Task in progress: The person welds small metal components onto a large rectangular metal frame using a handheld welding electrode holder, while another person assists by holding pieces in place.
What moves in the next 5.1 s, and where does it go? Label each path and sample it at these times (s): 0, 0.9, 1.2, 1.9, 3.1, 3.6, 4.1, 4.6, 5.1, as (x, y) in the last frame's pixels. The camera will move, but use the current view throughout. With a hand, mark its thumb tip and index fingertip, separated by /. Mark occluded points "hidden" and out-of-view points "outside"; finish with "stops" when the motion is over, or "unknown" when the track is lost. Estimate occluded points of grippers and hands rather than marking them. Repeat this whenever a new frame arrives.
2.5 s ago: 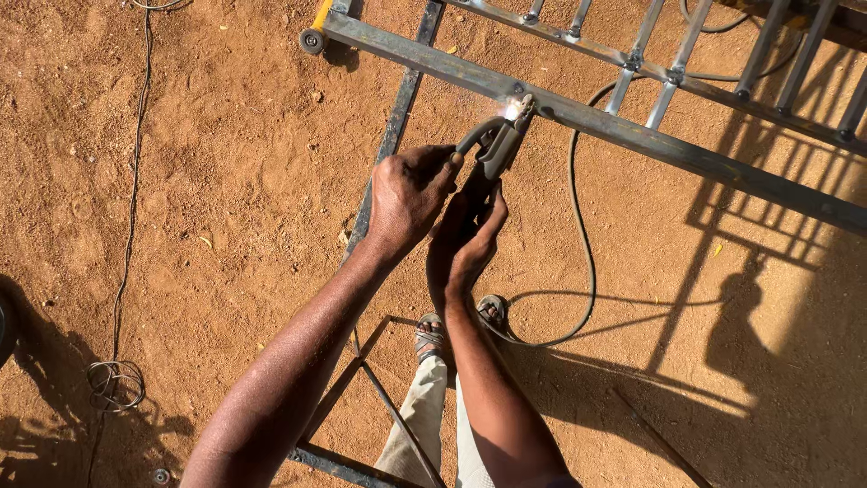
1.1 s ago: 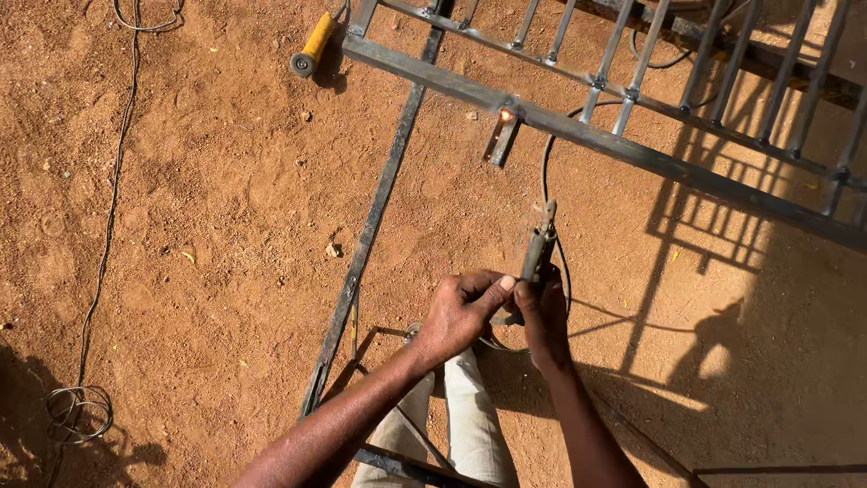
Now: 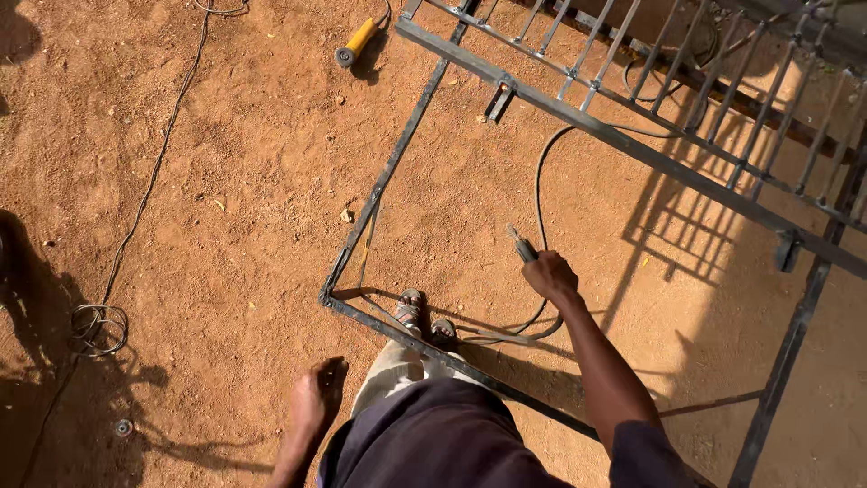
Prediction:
black welding electrode holder: (528, 253) (521, 291) (470, 285) (453, 204) outside outside (393, 6) stops
left hand: (343, 367)/(341, 363) (276, 453)/(293, 446) (253, 322)/(258, 336) (313, 238)/(321, 233) outside/(351, 9) (365, 8)/(376, 24) (371, 16)/(379, 29) stops
right hand: (532, 267)/(536, 280) (513, 284)/(512, 290) (464, 286)/(462, 284) (439, 205)/(452, 195) outside (373, 19)/outside (377, 28)/outside stops

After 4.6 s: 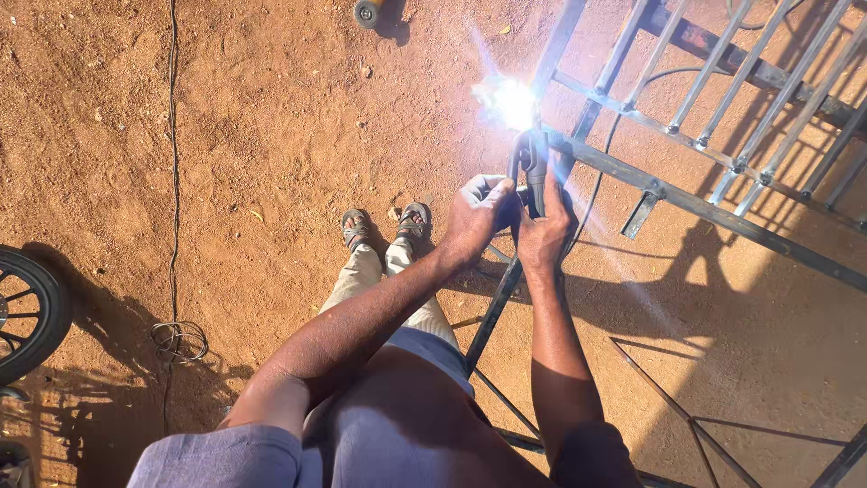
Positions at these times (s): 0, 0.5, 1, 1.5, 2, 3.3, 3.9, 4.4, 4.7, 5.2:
black welding electrode holder: (532, 165) (534, 162) (535, 163) (535, 162) (538, 164) (539, 168) (622, 320) (654, 363) (682, 427) (610, 476)
left hand: (506, 182)/(512, 185) (509, 179)/(514, 186) (510, 181)/(516, 188) (509, 181)/(514, 186) (511, 181)/(517, 186) (516, 178)/(520, 184) (374, 260)/(369, 256) (279, 253)/(271, 259) (265, 145)/(262, 161) outside
right hand: (513, 196)/(553, 161) (516, 192)/(553, 157) (519, 192)/(555, 155) (517, 191)/(558, 157) (516, 189)/(558, 156) (523, 193)/(563, 162) (586, 330)/(604, 323) (626, 364)/(638, 378) (663, 405)/(665, 410) (634, 301)/(644, 306)

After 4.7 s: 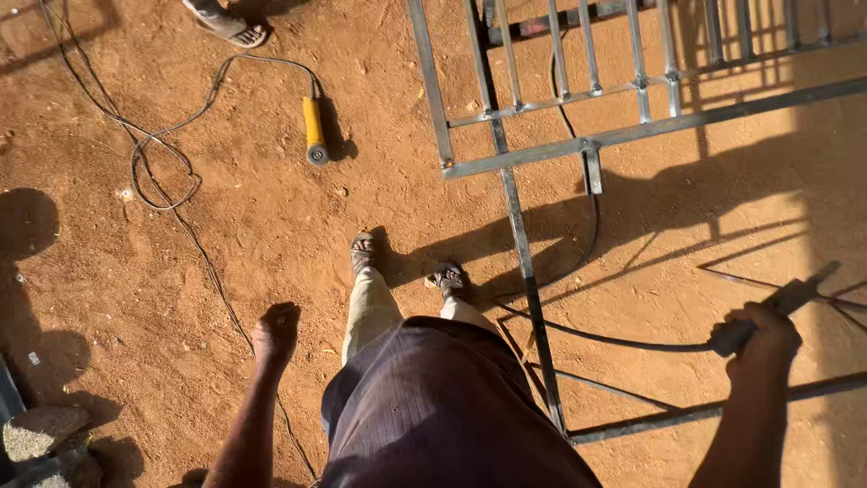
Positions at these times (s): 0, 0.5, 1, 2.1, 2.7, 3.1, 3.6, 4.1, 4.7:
black welding electrode holder: (769, 312) (697, 401) outside (518, 381) (479, 334) (398, 318) (357, 308) (708, 407) (542, 252)
long thin welding rod: hidden outside outside (398, 226) (353, 165) (316, 104) (334, 62) outside (580, 223)
left hand: (291, 304)/(296, 316) outside outside (423, 258)/(471, 272) (379, 216)/(419, 221) (298, 47)/(287, 41) outside (328, 176)/(334, 173) (491, 279)/(491, 243)
right hand: (737, 303)/(744, 306) (609, 244)/(623, 242) outside/(542, 470) (476, 406)/(492, 373) (433, 356)/(473, 329) (330, 340)/(406, 314) (293, 310)/(356, 300) (709, 368)/(704, 380) (548, 234)/(538, 245)

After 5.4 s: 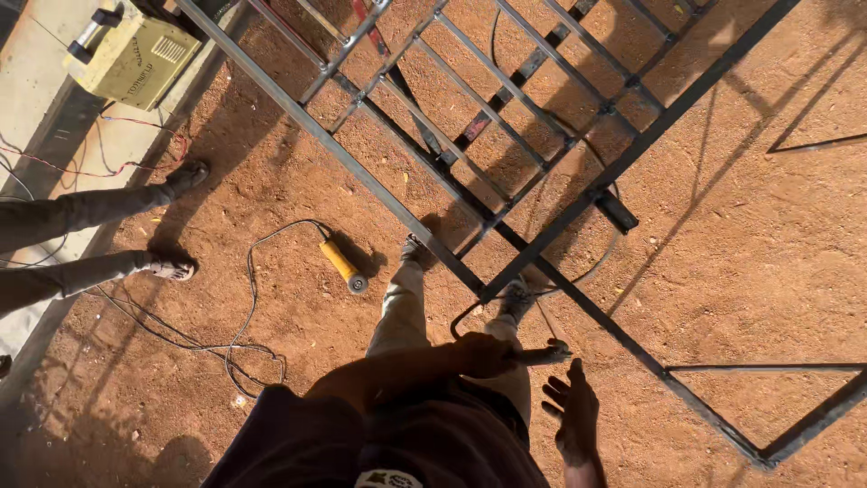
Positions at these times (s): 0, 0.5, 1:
black welding electrode holder: (528, 357) (462, 385) (395, 452)
long thin welding rod: (545, 317) (500, 341) (523, 450)
left hand: (515, 363)/(505, 356) (430, 389)/(434, 371) (349, 315)/(370, 302)
right hand: (579, 362)/(566, 369) (499, 377)/(462, 369) (400, 423)/(400, 450)

